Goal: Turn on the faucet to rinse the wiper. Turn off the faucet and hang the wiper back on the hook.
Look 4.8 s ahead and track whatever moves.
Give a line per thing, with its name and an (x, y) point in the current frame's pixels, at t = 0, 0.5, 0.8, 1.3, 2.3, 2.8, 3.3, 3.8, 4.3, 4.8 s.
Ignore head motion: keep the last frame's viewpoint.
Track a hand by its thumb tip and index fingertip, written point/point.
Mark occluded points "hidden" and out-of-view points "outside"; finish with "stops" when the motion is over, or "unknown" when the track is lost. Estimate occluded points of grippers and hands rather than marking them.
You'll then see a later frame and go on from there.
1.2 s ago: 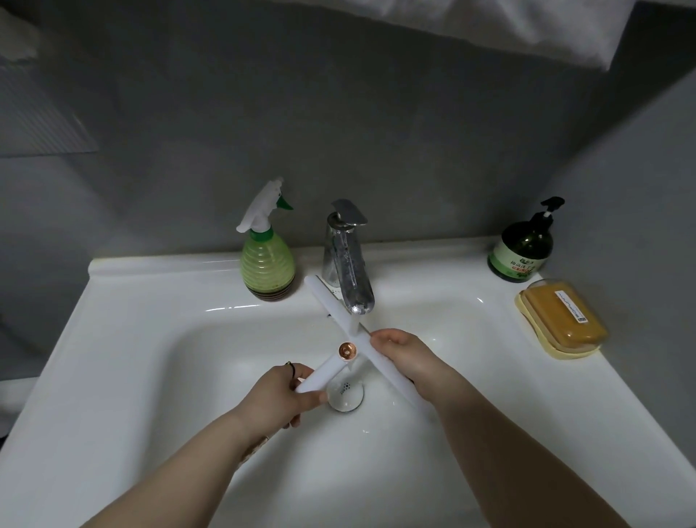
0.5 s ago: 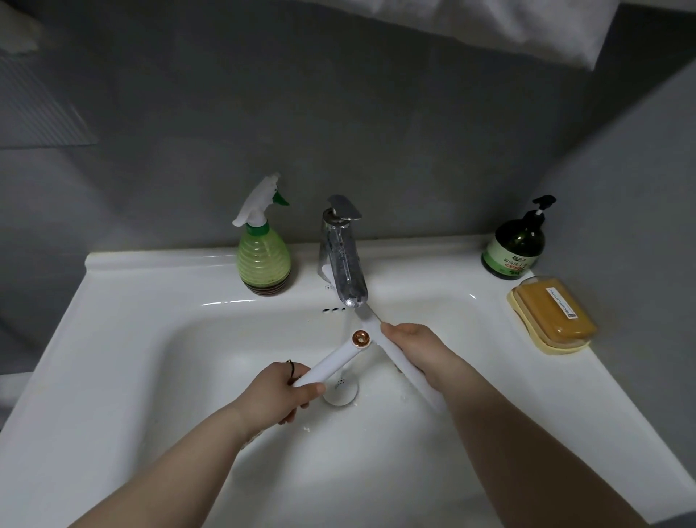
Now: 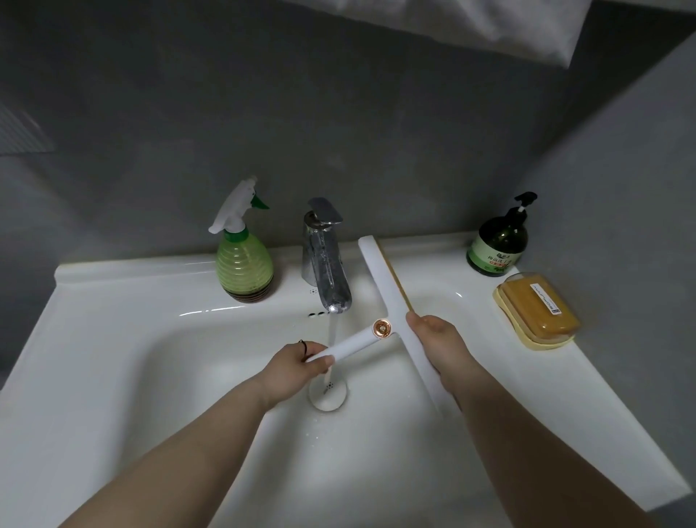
white squeegee wiper with copper handle: (376, 331) (400, 319) (408, 316) (374, 331) (293, 382) (288, 377) (297, 393) (304, 383) (301, 371) (285, 368)
left hand: (330, 355)/(333, 365) (323, 342)/(340, 354) (322, 341)/(321, 362) (327, 352)/(311, 367) (244, 383)/(237, 375) (253, 390)/(233, 397) (276, 408)/(250, 431) (284, 406)/(274, 412) (282, 391)/(270, 402) (263, 386)/(259, 400)
right hand: (407, 310)/(411, 336) (429, 300)/(432, 325) (436, 298)/(437, 323) (403, 315)/(402, 336) (315, 361)/(314, 343) (346, 328)/(325, 350) (347, 379)/(329, 367) (365, 362)/(351, 354) (366, 257)/(357, 231) (323, 226)/(309, 212)

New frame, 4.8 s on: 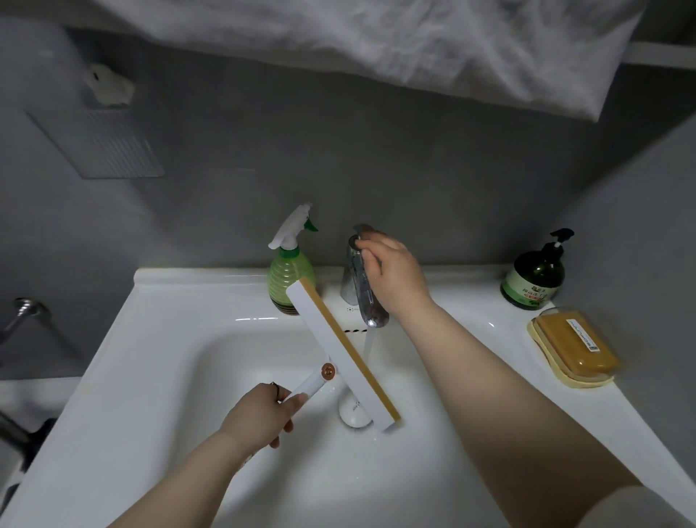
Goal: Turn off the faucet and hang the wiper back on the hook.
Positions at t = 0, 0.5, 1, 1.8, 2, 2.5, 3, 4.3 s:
white squeegee wiper with copper handle: (323, 376) (308, 371) (302, 370) (277, 334) (266, 326) (230, 330) (180, 339) outside
left hand: (303, 389)/(298, 403) (284, 388)/(278, 413) (271, 390)/(244, 436) (247, 359)/(251, 394) (235, 350)/(243, 387) (222, 376)/(208, 398) (154, 358)/(135, 361) outside
right hand: (368, 248)/(356, 236) (359, 301)/(346, 288) (316, 335)/(318, 352) (306, 316)/(283, 329) (300, 313)/(273, 322) (261, 323)/(240, 331) (171, 332)/(186, 290) outside

